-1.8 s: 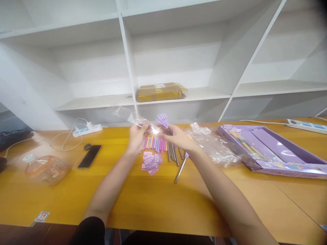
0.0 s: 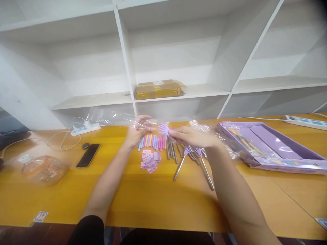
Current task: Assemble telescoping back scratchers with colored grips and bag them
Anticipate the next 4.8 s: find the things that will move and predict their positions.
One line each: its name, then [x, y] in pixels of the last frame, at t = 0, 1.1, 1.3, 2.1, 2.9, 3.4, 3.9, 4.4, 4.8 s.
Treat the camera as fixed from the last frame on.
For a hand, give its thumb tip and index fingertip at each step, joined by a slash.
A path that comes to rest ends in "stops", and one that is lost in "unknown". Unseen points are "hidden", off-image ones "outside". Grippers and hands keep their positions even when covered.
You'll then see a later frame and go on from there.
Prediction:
purple back scratcher: [176, 135] [176, 134] [175, 134] [160, 126] [147, 124] [138, 121] [137, 118] [140, 117] [142, 117]
clear plastic bag: [122, 118] [125, 120] [126, 121] [127, 113] [130, 116] [133, 119] [136, 117] [140, 116] [141, 116]
left hand: [151, 129]/[149, 119] [157, 131]/[155, 122] [157, 130]/[155, 123] [149, 121]/[150, 123] [143, 118]/[146, 120] [156, 124]/[159, 125] [159, 129]/[161, 131] [149, 124]/[150, 122] [150, 125]/[150, 122]
right hand: [167, 131]/[178, 141] [168, 130]/[178, 140] [167, 131]/[176, 141] [165, 133]/[168, 139] [166, 131]/[169, 137] [161, 128]/[162, 125] [157, 133]/[154, 122] [153, 132]/[152, 125] [156, 136]/[153, 136]

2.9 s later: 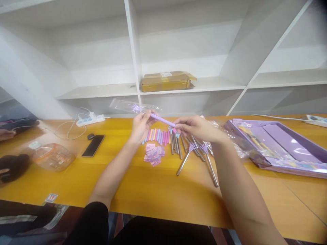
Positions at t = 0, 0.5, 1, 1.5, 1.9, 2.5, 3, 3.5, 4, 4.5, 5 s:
purple back scratcher: [154, 116] [144, 113] [143, 110] [146, 109] [148, 109] [161, 107] [160, 109] [160, 105] [159, 106] [157, 106] [158, 103]
clear plastic bag: [135, 108] [139, 111] [142, 109] [146, 108] [148, 108] [160, 104] [159, 107] [159, 101] [156, 99] [153, 100] [156, 96]
left hand: [150, 110]/[152, 113] [164, 117]/[166, 118] [167, 122]/[168, 125] [156, 116]/[156, 115] [157, 117]/[156, 115] [164, 125]/[168, 120] [162, 120]/[166, 116] [163, 120]/[166, 116] [165, 125]/[167, 119] [164, 123]/[164, 119] [166, 125]/[166, 116]
right hand: [174, 124]/[176, 132] [168, 121]/[169, 119] [163, 126]/[161, 115] [159, 125]/[158, 118] [162, 130]/[159, 129] [161, 125]/[163, 127] [167, 132]/[171, 135] [161, 127]/[163, 125] [161, 126]/[166, 118] [163, 121]/[170, 124] [162, 119]/[164, 123]

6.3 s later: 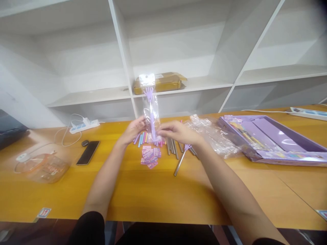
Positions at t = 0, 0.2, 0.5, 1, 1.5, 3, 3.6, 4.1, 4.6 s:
purple back scratcher: [152, 116] [149, 127] [147, 138] [147, 143] [149, 151] [154, 148] [154, 149] [155, 147] [159, 148]
clear plastic bag: [151, 110] [148, 122] [147, 134] [148, 140] [150, 147] [155, 146] [155, 147] [156, 146] [159, 145]
purple label card: hidden hidden hidden [153, 146] [161, 142] [157, 129] [156, 128] [154, 132] [158, 126]
left hand: [145, 124]/[152, 120] [141, 114]/[142, 109] [143, 113]/[140, 117] [150, 119]/[148, 111] [157, 124]/[150, 127] [155, 122]/[156, 128] [153, 119]/[155, 125] [153, 119]/[158, 122] unknown
right hand: [157, 134]/[160, 139] [156, 150]/[159, 151] [159, 164]/[160, 158] [160, 158]/[153, 151] [166, 141]/[166, 143] [162, 127]/[152, 126] [163, 126]/[159, 127] [160, 131]/[157, 132] [163, 121]/[160, 122]

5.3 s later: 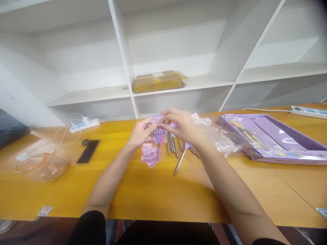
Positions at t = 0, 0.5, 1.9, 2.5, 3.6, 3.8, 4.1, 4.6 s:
purple back scratcher: [158, 142] [160, 142] [160, 149] [160, 151] [240, 132] [250, 130] hidden hidden
clear plastic bag: [158, 140] [160, 139] [160, 146] [161, 147] [239, 130] [248, 128] hidden hidden
left hand: [158, 124]/[161, 122] [158, 123]/[160, 124] [156, 122]/[159, 126] [157, 124]/[160, 127] [149, 125]/[152, 126] [145, 127]/[147, 128] [134, 128]/[137, 128] [137, 132]/[136, 133]

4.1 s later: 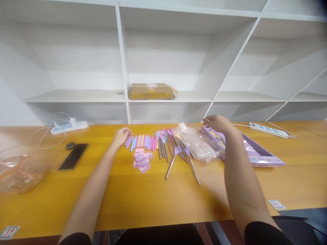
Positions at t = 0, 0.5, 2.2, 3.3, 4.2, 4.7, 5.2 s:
light blue grip: [133, 144] [133, 144] hidden [140, 117] [144, 116] [134, 111] hidden
telescoping metal rod with blue claw: [159, 145] [160, 145] [171, 127] [199, 107] [203, 107] [188, 107] [181, 114]
right hand: [205, 119]/[205, 123] [158, 143]/[160, 139] [165, 127]/[167, 133] [202, 102]/[192, 108] [204, 100]/[192, 108] [195, 106]/[196, 102] [187, 116]/[193, 117]

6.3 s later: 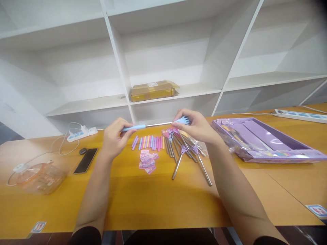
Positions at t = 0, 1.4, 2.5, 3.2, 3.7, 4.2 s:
light blue grip: [134, 128] [141, 130] [137, 127] [125, 138] [120, 137] [82, 126]
telescoping metal rod with blue claw: [164, 123] [160, 127] [157, 125] [150, 133] [148, 134] [154, 116]
left hand: [134, 129]/[133, 128] [145, 131]/[142, 131] [140, 129]/[138, 129] [143, 136]/[145, 138] [140, 135]/[142, 138] [102, 124]/[105, 127]
right hand: [170, 125]/[177, 124] [167, 118]/[169, 127] [167, 128]/[168, 123] [156, 134]/[153, 134] [157, 136]/[152, 136] [204, 111]/[195, 110]

